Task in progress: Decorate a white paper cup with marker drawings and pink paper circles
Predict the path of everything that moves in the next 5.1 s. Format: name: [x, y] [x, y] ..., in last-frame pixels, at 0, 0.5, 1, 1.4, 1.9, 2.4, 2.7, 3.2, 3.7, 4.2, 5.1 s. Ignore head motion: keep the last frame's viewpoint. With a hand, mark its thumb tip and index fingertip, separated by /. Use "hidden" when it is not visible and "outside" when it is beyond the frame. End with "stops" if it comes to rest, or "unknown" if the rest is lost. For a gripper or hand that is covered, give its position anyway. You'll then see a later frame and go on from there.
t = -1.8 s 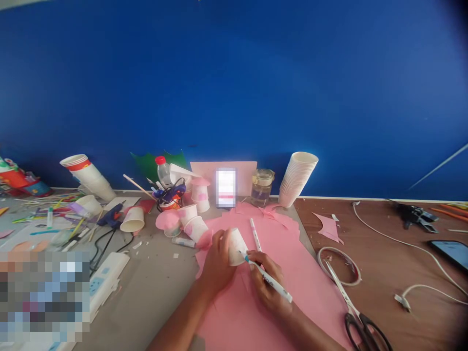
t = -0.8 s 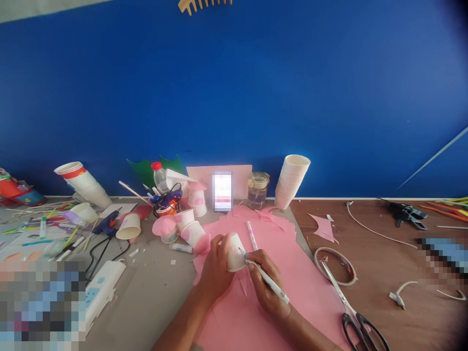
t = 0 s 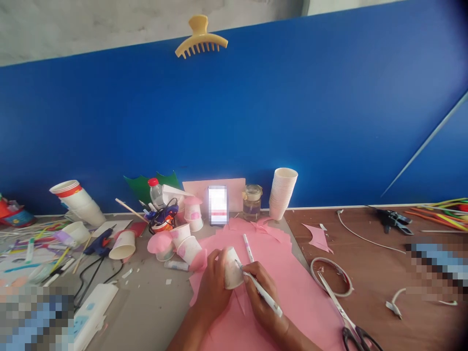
white marker with blue tip: [261, 291] [261, 293] [261, 293] [261, 292] [263, 290] [260, 293] [263, 294] [258, 301] [258, 301] [258, 300] [260, 296]
right hand: [248, 278]/[243, 276] [248, 279]/[243, 278] [248, 278]/[243, 277] [248, 277]/[243, 276] [249, 277]/[244, 275] [247, 280]/[242, 279] [250, 281]/[243, 279] [244, 288]/[238, 287] [245, 288]/[238, 285] [245, 286]/[240, 282] [246, 281]/[242, 279]

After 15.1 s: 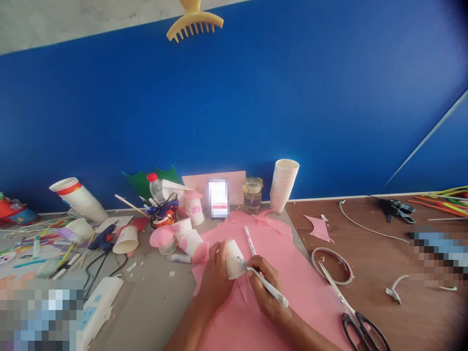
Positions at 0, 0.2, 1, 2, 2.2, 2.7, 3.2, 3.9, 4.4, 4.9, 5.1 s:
white marker with blue tip: [265, 284] [265, 283] [265, 280] [265, 281] [263, 285] [261, 287] [259, 297] [259, 292] stops
right hand: [252, 271]/[246, 271] [251, 272]/[246, 271] [252, 269]/[247, 267] [251, 269]/[247, 267] [250, 270]/[245, 270] [249, 273]/[244, 272] [244, 282]/[238, 278] [246, 278]/[240, 275] stops

